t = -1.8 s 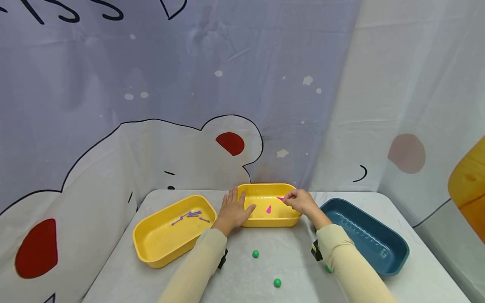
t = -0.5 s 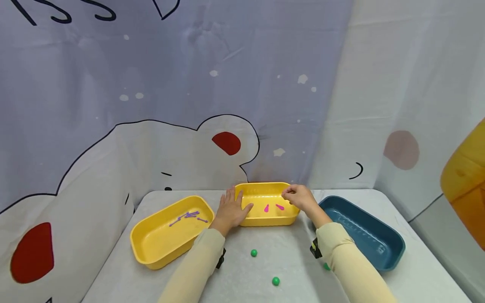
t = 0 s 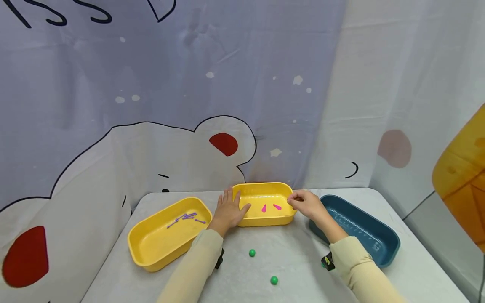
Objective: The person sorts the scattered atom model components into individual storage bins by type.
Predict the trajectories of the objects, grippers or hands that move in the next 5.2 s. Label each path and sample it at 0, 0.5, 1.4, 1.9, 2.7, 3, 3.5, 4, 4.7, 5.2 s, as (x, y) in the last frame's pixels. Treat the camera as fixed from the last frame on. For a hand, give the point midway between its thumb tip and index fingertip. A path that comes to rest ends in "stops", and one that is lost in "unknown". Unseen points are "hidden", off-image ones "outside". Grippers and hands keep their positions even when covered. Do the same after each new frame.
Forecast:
right hand: (285, 200) (305, 209) (344, 221) (365, 225) (366, 232) stops

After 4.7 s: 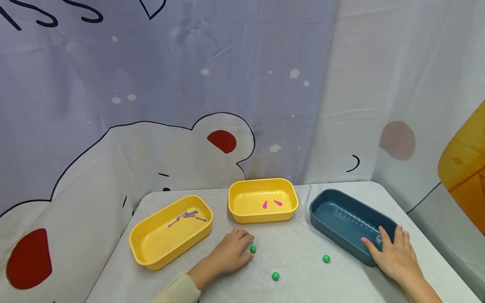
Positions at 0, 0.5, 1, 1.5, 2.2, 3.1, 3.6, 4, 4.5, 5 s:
green atom ball: (253, 249) (253, 249) (254, 248) (261, 245) (276, 242) (298, 240) (309, 232) (315, 223) (320, 214) (321, 205)
left hand: (251, 244) (252, 249) (253, 249) (259, 246) (274, 243) (295, 240) (306, 232) (312, 224) (316, 214) (317, 206)

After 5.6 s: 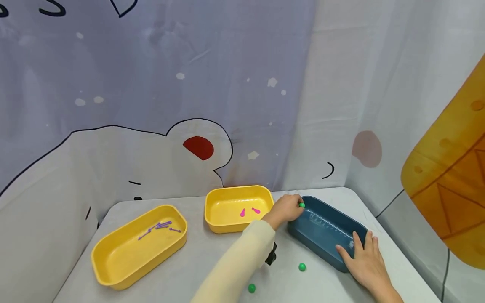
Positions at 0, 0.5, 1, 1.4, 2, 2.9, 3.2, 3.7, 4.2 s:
green atom ball: (302, 205) (310, 232) (310, 232) (310, 232) hidden hidden hidden hidden hidden
left hand: (299, 206) (300, 206) (296, 212) (290, 224) (279, 243) (252, 276) (250, 281) (249, 285) (250, 288)

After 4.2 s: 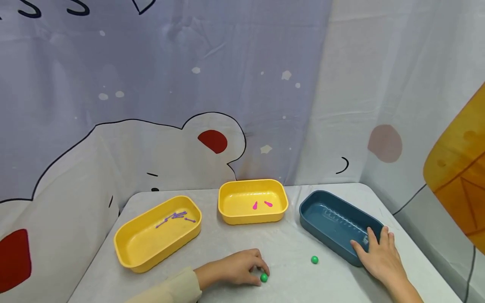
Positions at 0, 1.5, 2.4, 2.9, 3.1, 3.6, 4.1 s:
green atom ball: (264, 278) (270, 266) (279, 260) (289, 253) (293, 249) (300, 235) (310, 218)
left hand: (262, 278) (268, 269) (277, 263) (285, 256) (290, 252) (297, 238) (308, 223)

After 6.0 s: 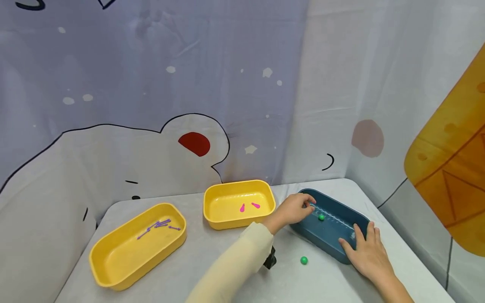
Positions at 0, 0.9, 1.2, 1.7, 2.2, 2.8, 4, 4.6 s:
green atom ball: (304, 260) (304, 260) (304, 260) (304, 260) (304, 261) (305, 261) (310, 250) (315, 237)
left hand: (311, 206) (309, 229) (304, 239) (301, 257) (304, 262) (303, 260) (306, 249) (311, 234)

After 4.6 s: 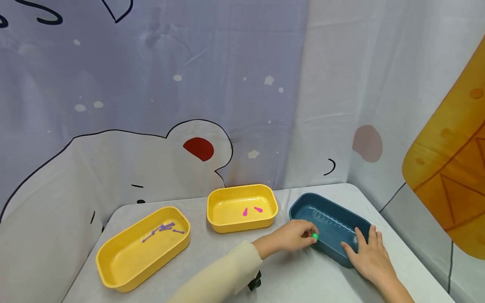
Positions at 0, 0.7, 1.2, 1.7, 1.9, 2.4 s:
green atom ball: (315, 237) (321, 221) (323, 213) (341, 236) stops
left hand: (313, 237) (320, 224) (319, 216) (315, 210) (312, 210) (307, 212)

